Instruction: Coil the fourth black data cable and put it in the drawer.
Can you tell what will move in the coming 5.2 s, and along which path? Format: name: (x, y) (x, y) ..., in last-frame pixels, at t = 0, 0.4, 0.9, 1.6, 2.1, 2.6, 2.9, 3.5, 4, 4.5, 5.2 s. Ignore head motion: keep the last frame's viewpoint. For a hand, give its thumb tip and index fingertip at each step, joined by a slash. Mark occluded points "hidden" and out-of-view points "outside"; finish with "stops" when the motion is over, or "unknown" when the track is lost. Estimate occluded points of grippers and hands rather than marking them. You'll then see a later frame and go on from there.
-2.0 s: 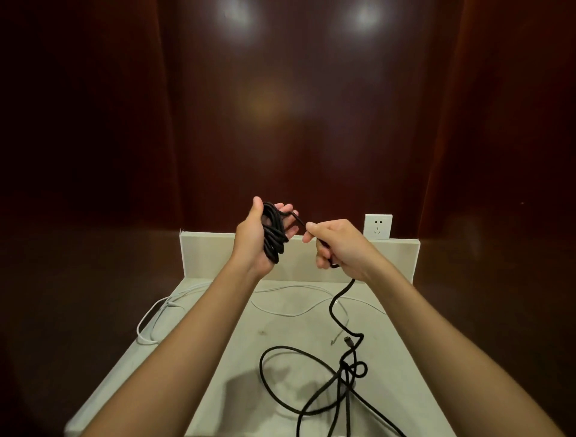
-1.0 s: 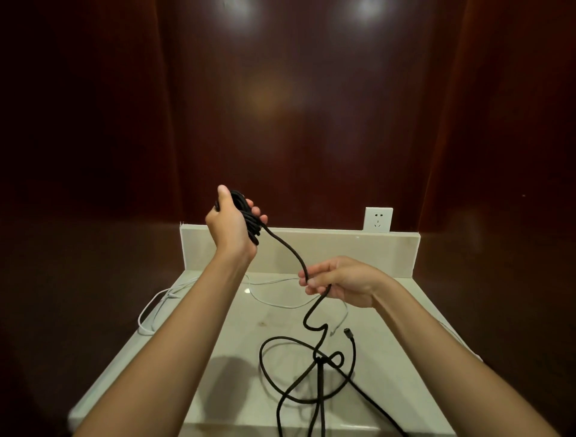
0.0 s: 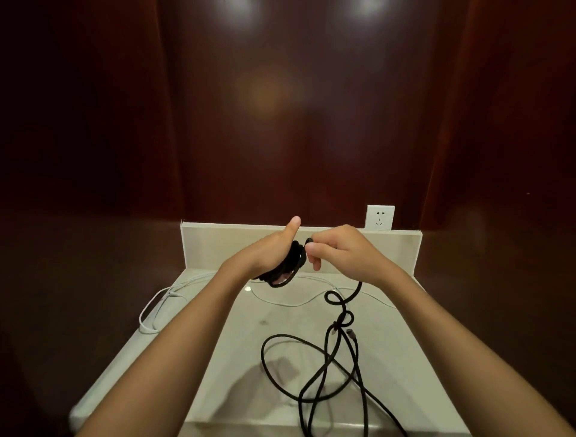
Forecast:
black data cable: (286, 264) (287, 285) (279, 278) (270, 249) (267, 219) (270, 211) (269, 214) (274, 224) (286, 238) (274, 249) (258, 224)
left hand: (300, 215)/(296, 268) (316, 235)/(309, 301) (307, 244)/(308, 279) (283, 209)/(293, 237) (261, 176)/(285, 202) (259, 169)/(286, 194) (258, 174)/(286, 199) (265, 182)/(288, 209) (287, 197)/(305, 228) (288, 208)/(298, 237) (234, 195)/(260, 198)
right hand: (306, 242)/(314, 266) (307, 241)/(312, 265) (312, 257)/(310, 262) (324, 243)/(329, 257) (336, 206)/(329, 219) (330, 210)/(329, 217) (344, 202)/(339, 223) (339, 231)/(335, 246) (316, 243)/(315, 254) (355, 219)/(347, 221) (324, 277)/(316, 261)

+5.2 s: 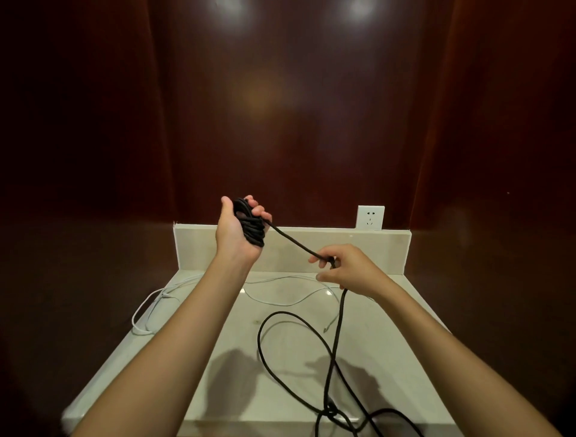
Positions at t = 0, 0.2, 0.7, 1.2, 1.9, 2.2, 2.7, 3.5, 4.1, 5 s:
black data cable: (250, 224) (250, 226) (285, 268) (280, 290) (273, 250) (268, 246) (264, 239) (255, 230) (268, 228) (280, 233)
left hand: (226, 195)/(252, 198) (232, 189)/(251, 205) (301, 218)/(287, 267) (322, 269)/(311, 303) (264, 215)/(286, 229) (251, 214)/(282, 218) (250, 203)/(273, 219) (231, 198)/(261, 207) (249, 188)/(266, 204) (275, 191)/(289, 210)
right hand: (316, 275)/(308, 259) (318, 276)/(315, 258) (327, 232)/(321, 257) (321, 236)/(332, 255) (323, 265)/(308, 251) (321, 258)/(312, 244) (306, 278)/(301, 281) (309, 255)/(303, 264) (299, 252)/(302, 260) (323, 250)/(317, 257)

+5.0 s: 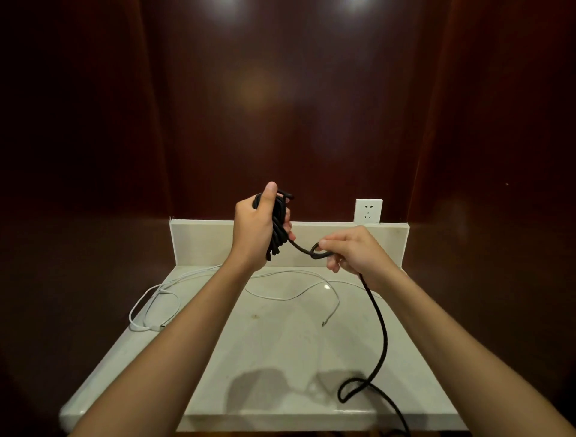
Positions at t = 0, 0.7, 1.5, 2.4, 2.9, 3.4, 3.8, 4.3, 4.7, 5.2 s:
black data cable: (277, 227) (265, 224) (263, 221) (267, 220) (255, 218) (243, 215) (255, 221) (292, 268) (283, 273) (267, 249)
left hand: (272, 184)/(286, 204) (240, 189)/(268, 198) (239, 183)/(263, 193) (249, 180)/(274, 195) (238, 180)/(261, 195) (220, 178)/(241, 192) (248, 183)/(257, 206) (307, 215)/(317, 277) (319, 246)/(317, 270) (255, 216)/(278, 221)
right hand: (321, 243)/(315, 250) (317, 254)/(304, 255) (307, 253)/(301, 266) (325, 242)/(318, 243) (317, 253)/(301, 257) (327, 244)/(316, 251) (317, 274)/(310, 275) (318, 227)/(315, 235) (320, 235)/(326, 250) (318, 245)/(316, 261)

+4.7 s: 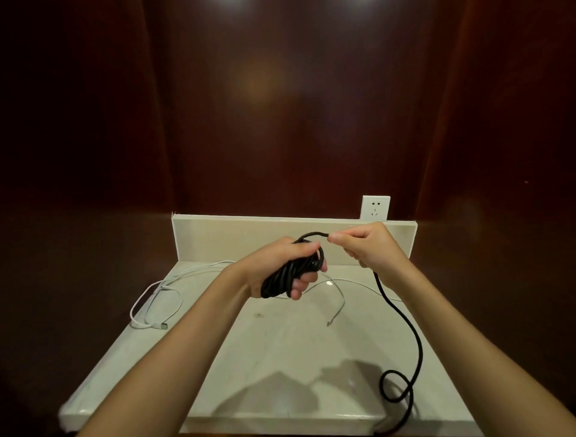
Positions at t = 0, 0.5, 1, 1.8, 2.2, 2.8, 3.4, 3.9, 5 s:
black data cable: (288, 273) (271, 247) (249, 227) (290, 301) (289, 325) (283, 313) (296, 309) (294, 340) (314, 418)
left hand: (326, 245)/(324, 270) (259, 212)/(283, 218) (234, 193)/(246, 204) (316, 253)/(310, 313) (322, 292)/(324, 326) (268, 277)/(297, 281) (294, 267)/(300, 290) (311, 296)/(292, 325) (352, 386)/(350, 425)
right hand: (327, 233)/(334, 249) (325, 243)/(322, 260) (322, 273)/(322, 280) (317, 266)/(319, 276) (325, 286)/(331, 305) (336, 344)/(330, 344) (335, 345)/(322, 368) (327, 346)/(324, 370) (313, 334)/(331, 363)

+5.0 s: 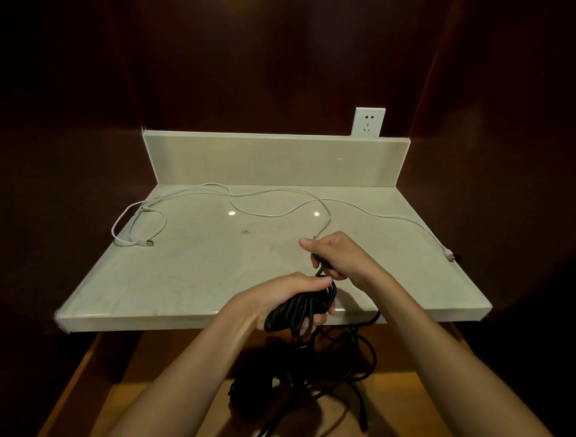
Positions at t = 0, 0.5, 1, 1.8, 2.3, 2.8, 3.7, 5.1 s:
black data cable: (300, 308) (277, 288) (274, 332) (272, 211) (260, 182) (235, 176) (297, 253) (247, 190)
left hand: (336, 280)/(333, 311) (301, 253)/(310, 283) (308, 324)/(306, 340) (271, 171)/(292, 190) (249, 147)/(268, 160) (216, 146)/(236, 153) (339, 218)/(332, 256) (226, 152)/(254, 160)
right hand: (300, 239)/(317, 264) (308, 260)/(307, 273) (339, 271)/(343, 288) (352, 213)/(339, 220) (346, 187)/(337, 207) (332, 221)/(332, 232) (309, 203)/(315, 207) (321, 215)/(316, 222)

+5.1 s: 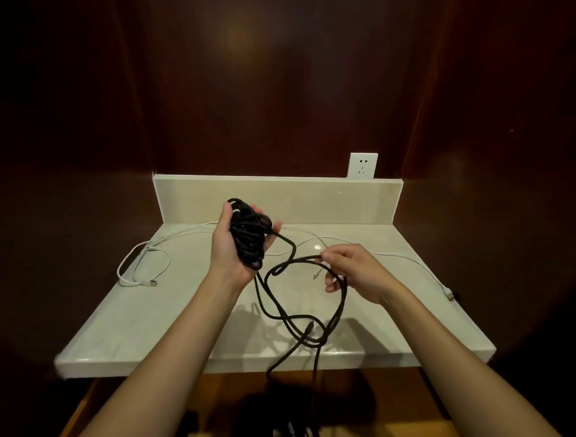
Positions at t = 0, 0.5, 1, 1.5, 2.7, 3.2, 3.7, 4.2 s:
black data cable: (249, 234) (251, 211) (265, 207) (260, 214) (286, 280) (252, 237) (249, 227) (245, 226)
left hand: (231, 200)/(256, 207) (232, 173)/(259, 183) (243, 171)/(270, 181) (236, 178)/(263, 187) (315, 241)/(315, 280) (245, 202)/(262, 218) (229, 203)/(258, 204) (234, 192)/(243, 210)
right hand: (319, 257)/(315, 264) (345, 225)/(339, 223) (302, 220)/(276, 240) (303, 230)/(294, 243) (304, 225)/(312, 233) (321, 243)/(315, 248) (312, 236)/(313, 249) (315, 263)/(307, 267)

